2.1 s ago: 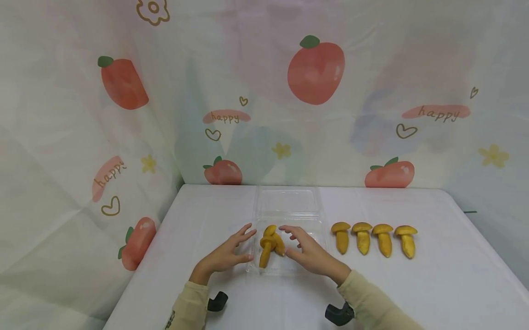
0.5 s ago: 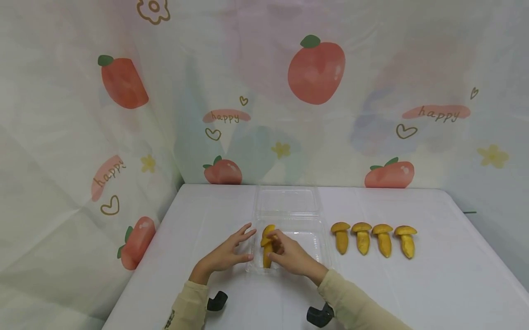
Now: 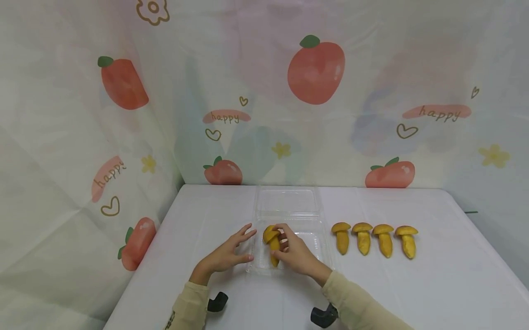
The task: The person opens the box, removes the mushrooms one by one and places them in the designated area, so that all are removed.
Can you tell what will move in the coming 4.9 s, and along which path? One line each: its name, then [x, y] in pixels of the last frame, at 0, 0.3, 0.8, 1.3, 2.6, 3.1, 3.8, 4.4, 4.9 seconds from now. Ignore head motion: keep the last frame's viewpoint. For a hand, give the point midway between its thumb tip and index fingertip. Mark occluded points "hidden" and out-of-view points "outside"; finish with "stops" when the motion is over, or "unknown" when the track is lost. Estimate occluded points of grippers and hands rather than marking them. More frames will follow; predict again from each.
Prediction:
yellow mushroom: [274, 247] [281, 242] [294, 238] [311, 236] [359, 231] [375, 231] [401, 228] [423, 230] [434, 237]
right hand: [281, 240] [288, 236] [302, 231] [319, 229] [367, 223] [383, 223] [410, 220] [434, 221] [448, 229]

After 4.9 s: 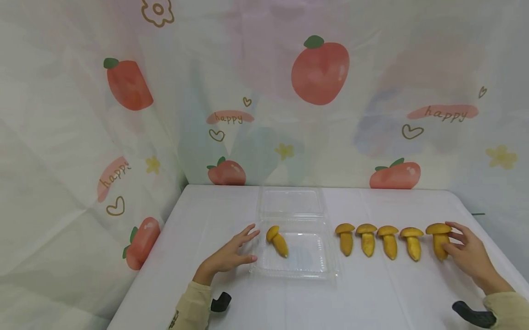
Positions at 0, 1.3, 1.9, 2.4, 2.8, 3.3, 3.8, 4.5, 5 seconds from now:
right hand: [454, 231] [452, 233] [457, 229] [445, 221] [426, 221] [396, 225] [373, 223] [344, 222] [328, 223]

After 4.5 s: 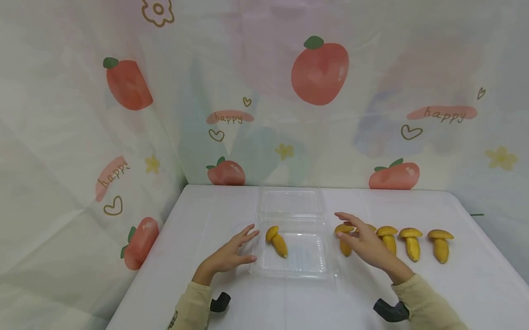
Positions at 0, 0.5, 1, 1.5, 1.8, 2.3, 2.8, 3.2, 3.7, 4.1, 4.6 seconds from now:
yellow mushroom: [277, 240] [277, 240] [277, 240] [277, 240] [277, 240] [276, 241] [276, 242] [276, 246] [277, 246] [283, 243] [296, 236]
right hand: [343, 222] [328, 223] [311, 229] [296, 235] [288, 238] [284, 237] [283, 240] [283, 242] [283, 242] [290, 239] [303, 233]

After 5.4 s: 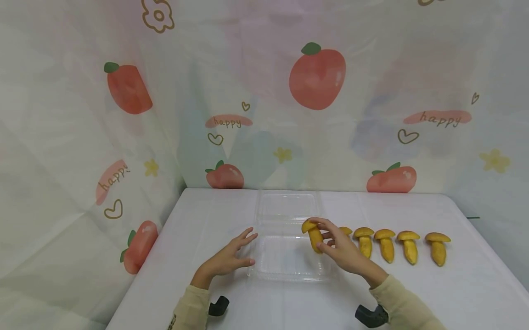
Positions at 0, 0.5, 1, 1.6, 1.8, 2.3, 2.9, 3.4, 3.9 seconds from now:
yellow mushroom: [314, 235] [326, 234] [340, 234] [358, 232] [365, 232] [380, 233] [397, 234] [411, 233] [424, 232]
right hand: [321, 231] [333, 230] [346, 230] [364, 228] [372, 228] [386, 228] [404, 230] [418, 229] [432, 228]

